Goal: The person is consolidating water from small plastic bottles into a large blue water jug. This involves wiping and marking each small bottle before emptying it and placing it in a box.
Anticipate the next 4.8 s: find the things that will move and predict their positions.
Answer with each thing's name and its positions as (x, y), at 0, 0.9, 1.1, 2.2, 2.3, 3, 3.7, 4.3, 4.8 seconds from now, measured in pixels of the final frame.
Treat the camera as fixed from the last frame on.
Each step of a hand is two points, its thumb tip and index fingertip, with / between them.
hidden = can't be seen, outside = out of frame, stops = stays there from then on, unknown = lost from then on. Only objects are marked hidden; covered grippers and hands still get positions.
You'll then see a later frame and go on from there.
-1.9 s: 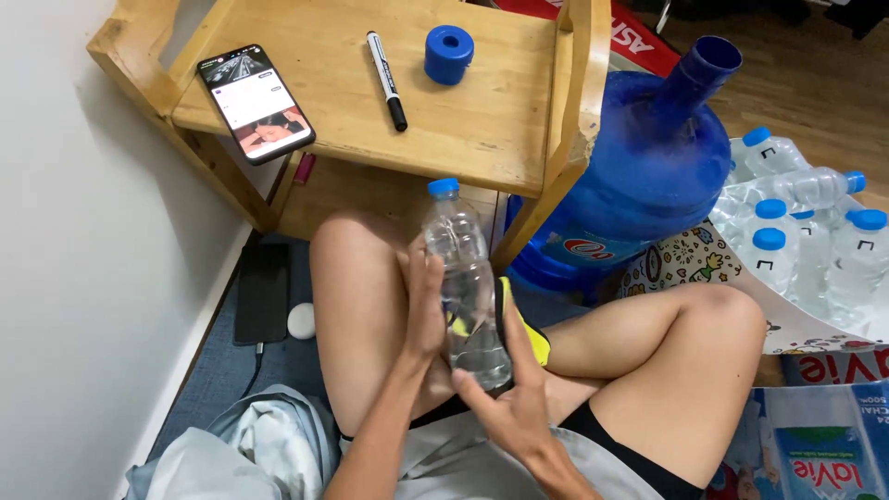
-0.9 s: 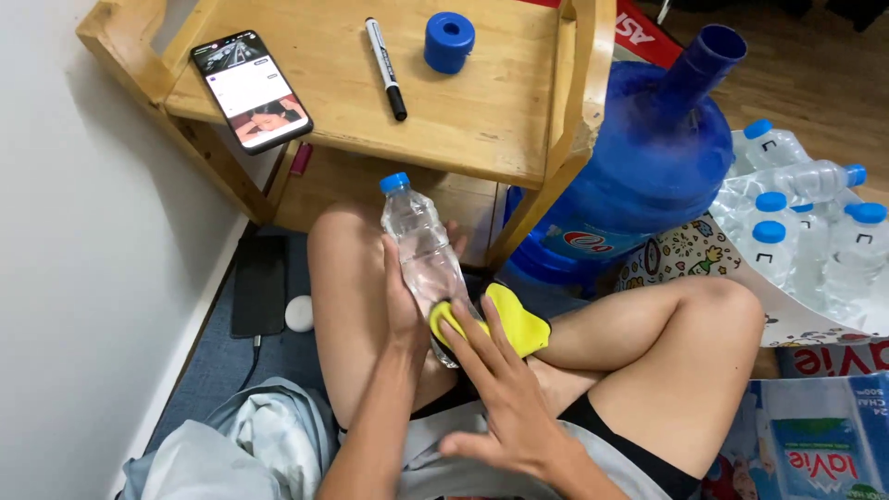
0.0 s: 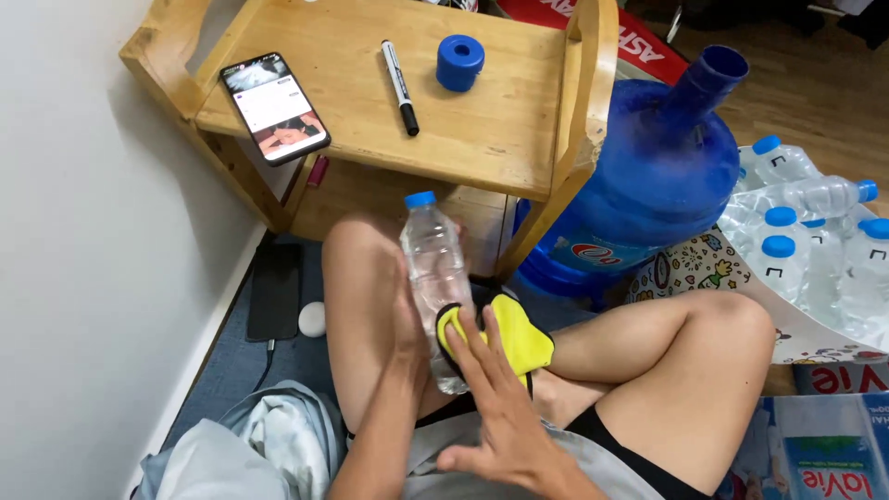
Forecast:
small clear water bottle with blue cap: (439, 289) (437, 293) (466, 288) (424, 280) (426, 281) (418, 287) (446, 285) (428, 278) (438, 307)
yellow and black cloth: (506, 336) (509, 333) (517, 328) (488, 329) (496, 334) (492, 314) (509, 322) (496, 311) (502, 298)
left hand: (397, 255)/(448, 228) (392, 261)/(440, 235) (424, 253)/(460, 252) (382, 254)/(428, 234) (382, 256)/(428, 234) (387, 242)/(412, 211) (421, 263)/(447, 249) (387, 256)/(438, 244) (413, 258)/(453, 242)
right hand: (437, 461)/(444, 329) (432, 396)/(475, 315) (460, 366)/(503, 307) (425, 455)/(423, 329) (440, 475)/(440, 343) (422, 387)/(452, 272) (429, 372)/(463, 295) (425, 400)/(424, 299) (425, 353)/(437, 244)

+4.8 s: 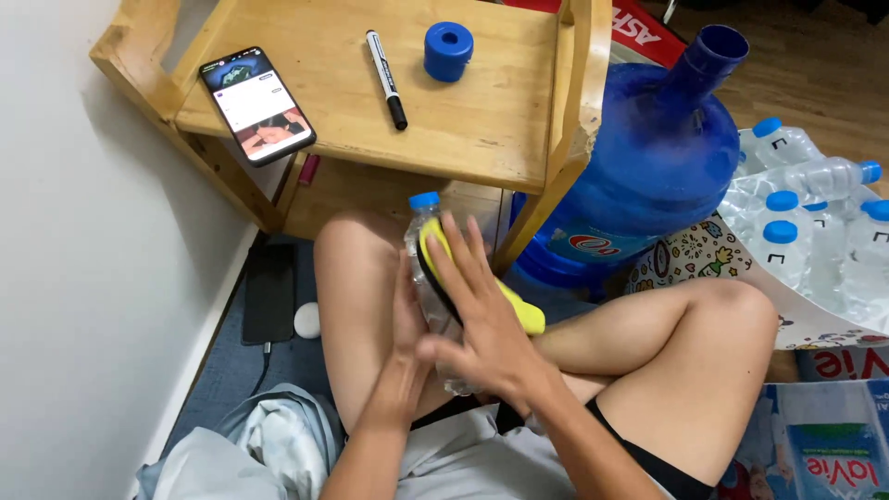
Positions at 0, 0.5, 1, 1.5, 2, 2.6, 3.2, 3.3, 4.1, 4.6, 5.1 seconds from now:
small clear water bottle with blue cap: (433, 303) (422, 288) (424, 293) (436, 297) (426, 302) (429, 301) (444, 308) (454, 312) (468, 315) (481, 330) (432, 143)
yellow and black cloth: (497, 294) (507, 326) (495, 287) (516, 326) (484, 281) stops
black and white marker: (386, 81) (386, 81) (386, 81) (386, 81) (386, 81) (382, 78) (563, 249) (554, 265) (554, 312) (531, 316) (542, 286)
black marker cap: (397, 114) (397, 114) (397, 114) (397, 114) (397, 114) (405, 102) (563, 239) (553, 260) (555, 273) (515, 282) (541, 243)
left hand: (406, 254)/(447, 236) (380, 255)/(429, 230) (396, 257)/(439, 214) (398, 268)/(440, 226) (380, 273)/(422, 236) (380, 273)/(442, 257) (404, 279)/(457, 255) (415, 283)/(472, 263) (450, 290)/(495, 275) (489, 320)/(502, 274) (472, 149)/(430, 95)
right hand: (419, 354)/(429, 241) (471, 417)/(455, 302) (419, 336)/(419, 230) (518, 351)/(512, 274) (453, 254)/(465, 194) (397, 110)/(418, 107) (566, 255)/(545, 231) (559, 271)/(537, 251) (556, 283)/(535, 267) (529, 297)/(513, 311) (545, 273)/(523, 270)

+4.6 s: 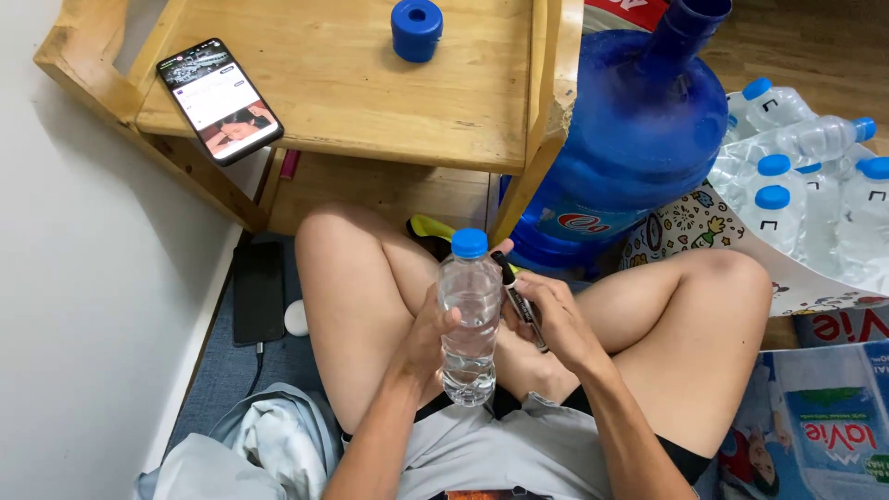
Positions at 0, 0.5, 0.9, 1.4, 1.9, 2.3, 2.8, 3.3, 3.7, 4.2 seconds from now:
small clear water bottle with blue cap: (469, 319) (401, 130) (406, 8) (421, 11) stops
black and white marker: (521, 301) (530, 270) (534, 232) (647, 190) (536, 241) (480, 266) (425, 273) (421, 265) (499, 212) (500, 222)
black marker cap: (503, 268) (526, 227) (525, 176) (648, 114) (499, 211) (446, 233) (393, 234) (392, 230) (261, 170) (319, 183)
left hand: (474, 309)/(487, 261) (440, 134)/(393, 79) outside (428, 33)/outside (495, 231)/(507, 183) (438, 242)/(448, 215) (385, 238)/(414, 212) (384, 225)/(399, 218) (233, 160)/(255, 145) (307, 168)/(318, 154)
right hand: (518, 282)/(502, 297) (532, 257)/(509, 255) (534, 227)/(520, 185) (641, 194)/(641, 159) (551, 257)/(538, 232) (496, 263)/(464, 259) (448, 262)/(418, 287) (451, 261)/(423, 279) (501, 226)/(477, 217) (519, 235)/(504, 216)

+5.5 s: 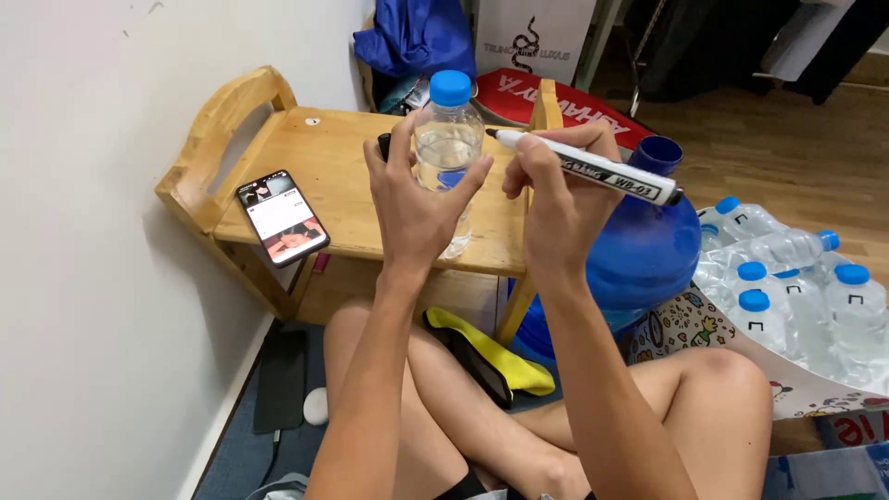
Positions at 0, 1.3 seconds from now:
black and white marker: (586, 165) (562, 161)
right hand: (519, 134)/(538, 134) (498, 132)/(516, 135)

